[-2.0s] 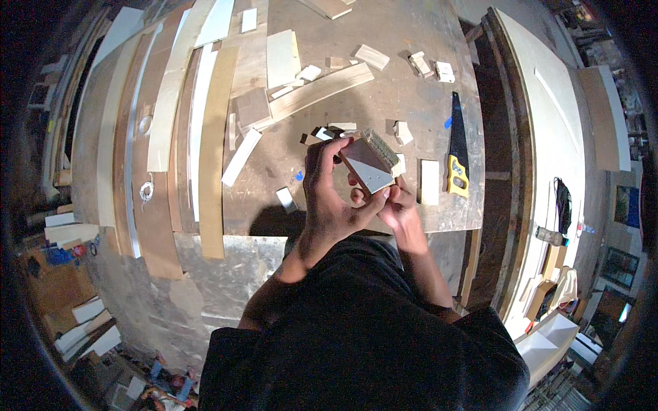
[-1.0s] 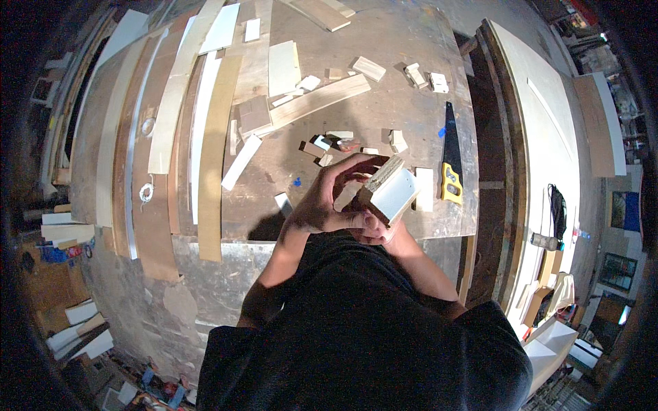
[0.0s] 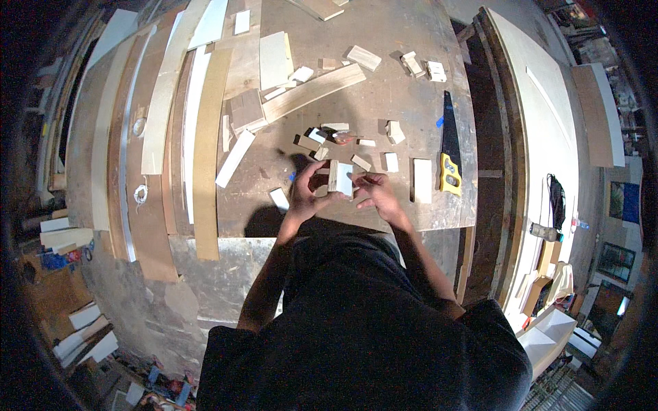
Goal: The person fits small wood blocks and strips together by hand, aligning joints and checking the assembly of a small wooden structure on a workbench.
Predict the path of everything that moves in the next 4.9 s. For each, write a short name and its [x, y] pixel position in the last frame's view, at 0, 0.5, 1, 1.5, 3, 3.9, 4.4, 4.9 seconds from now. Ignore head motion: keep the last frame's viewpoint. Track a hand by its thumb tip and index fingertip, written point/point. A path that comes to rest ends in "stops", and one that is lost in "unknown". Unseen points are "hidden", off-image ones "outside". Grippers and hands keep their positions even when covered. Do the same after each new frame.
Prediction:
rough-edged plywood block: [393, 128] [393, 128] [392, 128] [353, 180] [346, 169] stops
right hand: [358, 176]/[351, 180] [354, 181]/[352, 183] [393, 141]/[392, 120] [355, 195]/[359, 175] [354, 181]/[351, 160] [354, 180]/[353, 168] stops

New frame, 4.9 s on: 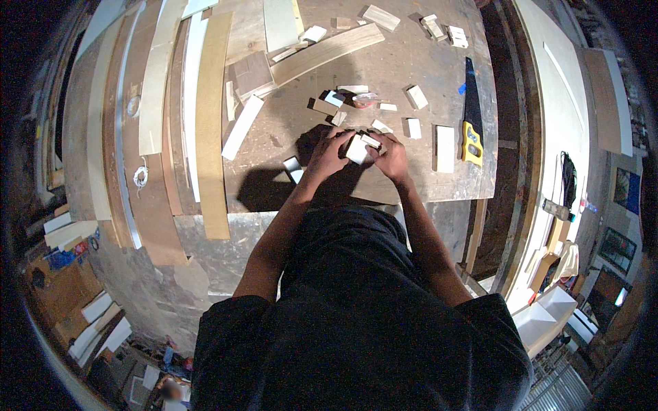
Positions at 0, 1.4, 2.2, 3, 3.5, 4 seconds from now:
white-faced wooden assembly: [357, 149] [358, 147] [356, 146] [451, 72] [448, 54] [446, 52]
left hand: [348, 159]/[354, 133] [363, 166]/[345, 131] [354, 159]/[340, 122] [352, 144]/[329, 120] [343, 160]/[320, 139] [343, 139]/[327, 116]
right hand: [371, 148]/[373, 134] [380, 147]/[387, 140] [371, 155]/[371, 137] [451, 85]/[459, 82] [440, 66]/[455, 67] [433, 107]/[440, 105]

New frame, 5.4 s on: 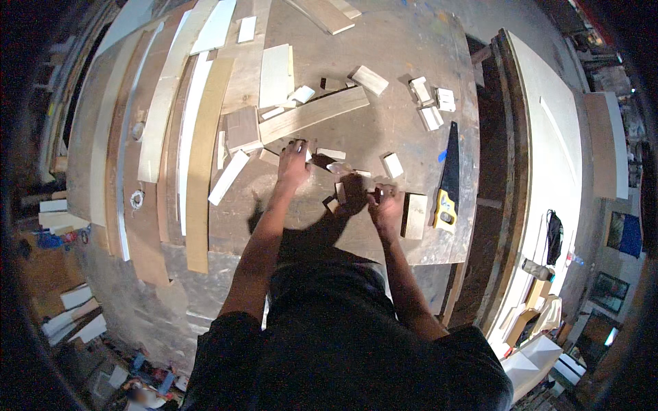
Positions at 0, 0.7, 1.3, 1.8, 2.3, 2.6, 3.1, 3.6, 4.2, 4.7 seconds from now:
rough-edged plywood block: [332, 204] [332, 204] [321, 205] [304, 209] [301, 217] [283, 215] [246, 221] [251, 199] [246, 204] [247, 192]
white-topped wood block: [376, 195] [370, 180] [385, 198] [349, 214] [351, 210] [353, 212] stops
small square white block: [305, 155] [304, 175] stops
small tan wood block: [314, 181] [314, 181] [314, 181] [314, 181] [314, 181] [314, 181] [287, 153] [286, 177] [283, 189] [283, 189]
left hand: [307, 164]/[306, 141] [318, 191]/[309, 171] [326, 211]/[319, 195] [307, 216]/[306, 192] [303, 221]/[307, 201] [285, 220]/[283, 201] [258, 227]/[255, 209] [258, 207]/[260, 190] [260, 209]/[261, 203] [259, 204]/[259, 192]
right hand: [369, 197]/[376, 186] [363, 188]/[366, 182] [382, 203]/[390, 189] [358, 216]/[352, 204] [351, 215]/[357, 202] [327, 205]/[331, 193] [286, 163]/[286, 151] [283, 174]/[290, 172] [335, 89]/[336, 82] [341, 81]/[343, 74]

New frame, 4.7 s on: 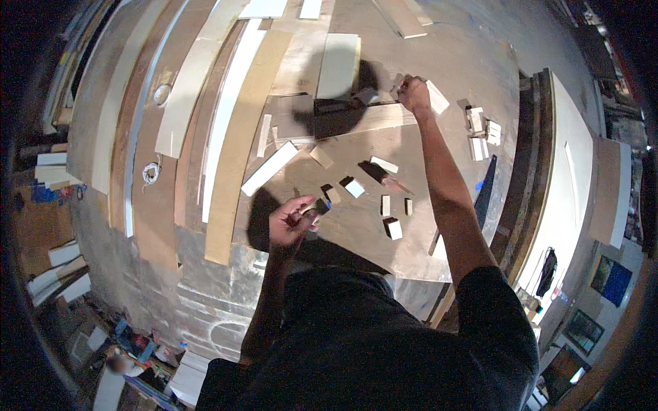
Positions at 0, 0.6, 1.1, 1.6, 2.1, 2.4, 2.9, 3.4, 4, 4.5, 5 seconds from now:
rough-edged plywood block: [316, 209] [361, 237] [363, 263] [360, 267] [361, 285] [366, 281] [366, 281] [371, 278] [372, 277] [372, 270] [368, 264]
square brown wood block: [402, 89] [392, 232] [389, 274] [392, 294] [398, 308] [398, 308] [396, 320] [395, 316] [397, 308] [396, 297] [397, 301]
left hand: [310, 213]/[310, 200] [365, 251]/[362, 225] [366, 278]/[363, 253] [363, 286]/[357, 248] [365, 303]/[369, 266] [368, 301]/[367, 262] [362, 306]/[370, 256] [366, 304]/[372, 255] [369, 301]/[369, 262] [372, 288]/[370, 261] [369, 287]/[368, 254]
right hand: [399, 91]/[402, 83] [388, 229]/[397, 209] [382, 272]/[399, 238] [373, 288]/[400, 256] [375, 302]/[411, 269] [374, 303]/[412, 269] [393, 312]/[393, 276] [397, 305]/[388, 273] [409, 290]/[386, 277] [413, 279]/[381, 268] [400, 286]/[384, 267]

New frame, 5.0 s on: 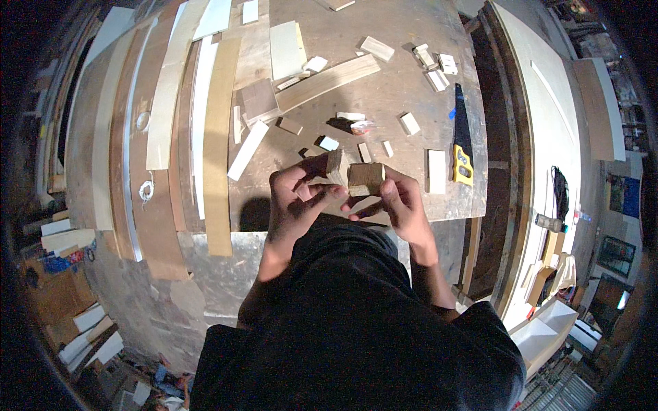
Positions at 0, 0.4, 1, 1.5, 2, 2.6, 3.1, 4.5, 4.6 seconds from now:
rough-edged plywood block: [337, 169] [333, 176] [332, 185] [334, 188] [346, 191] [335, 176] [334, 172] [344, 179] [345, 180]
square brown wood block: [366, 179] [365, 191] [375, 188] [378, 184] [379, 182] [370, 191] [368, 192] [369, 199] [369, 199]
left hand: [343, 188]/[335, 160] [338, 200]/[333, 160] [335, 206]/[327, 161] [330, 205]/[327, 160] [339, 198]/[349, 165] [329, 193]/[325, 142] [331, 188]/[328, 141] [346, 206]/[338, 158] [346, 208]/[340, 157]
right hand: [376, 180]/[357, 172] [367, 207]/[358, 174] [372, 210]/[371, 165] [371, 210]/[380, 160] [370, 208]/[380, 158] [367, 218]/[366, 168] [368, 216]/[365, 173] [379, 189]/[371, 179] [379, 189]/[369, 178]

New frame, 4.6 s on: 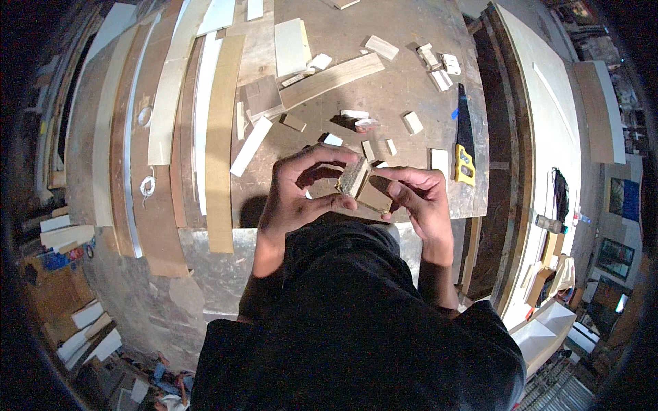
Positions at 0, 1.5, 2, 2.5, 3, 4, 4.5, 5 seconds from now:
rough-edged plywood block: [353, 176] [354, 169] [353, 168] [349, 171] [341, 182] [361, 169] [364, 171] [360, 180]
square brown wood block: [375, 195] [375, 181] [374, 180] [373, 182] [371, 194] [381, 179] [382, 183] [373, 187]
left hand: [354, 203]/[348, 153] [353, 194]/[348, 151] [351, 193]/[343, 151] [351, 200]/[340, 155] [336, 225]/[333, 165] [347, 181]/[350, 159] [354, 184]/[353, 164] [350, 189]/[352, 178]
right hand: [386, 185]/[376, 174] [374, 191]/[372, 167] [372, 190]/[370, 166] [369, 200]/[371, 170] [357, 220]/[378, 172] [375, 195]/[378, 173] [385, 185]/[375, 173] [374, 193]/[369, 187]

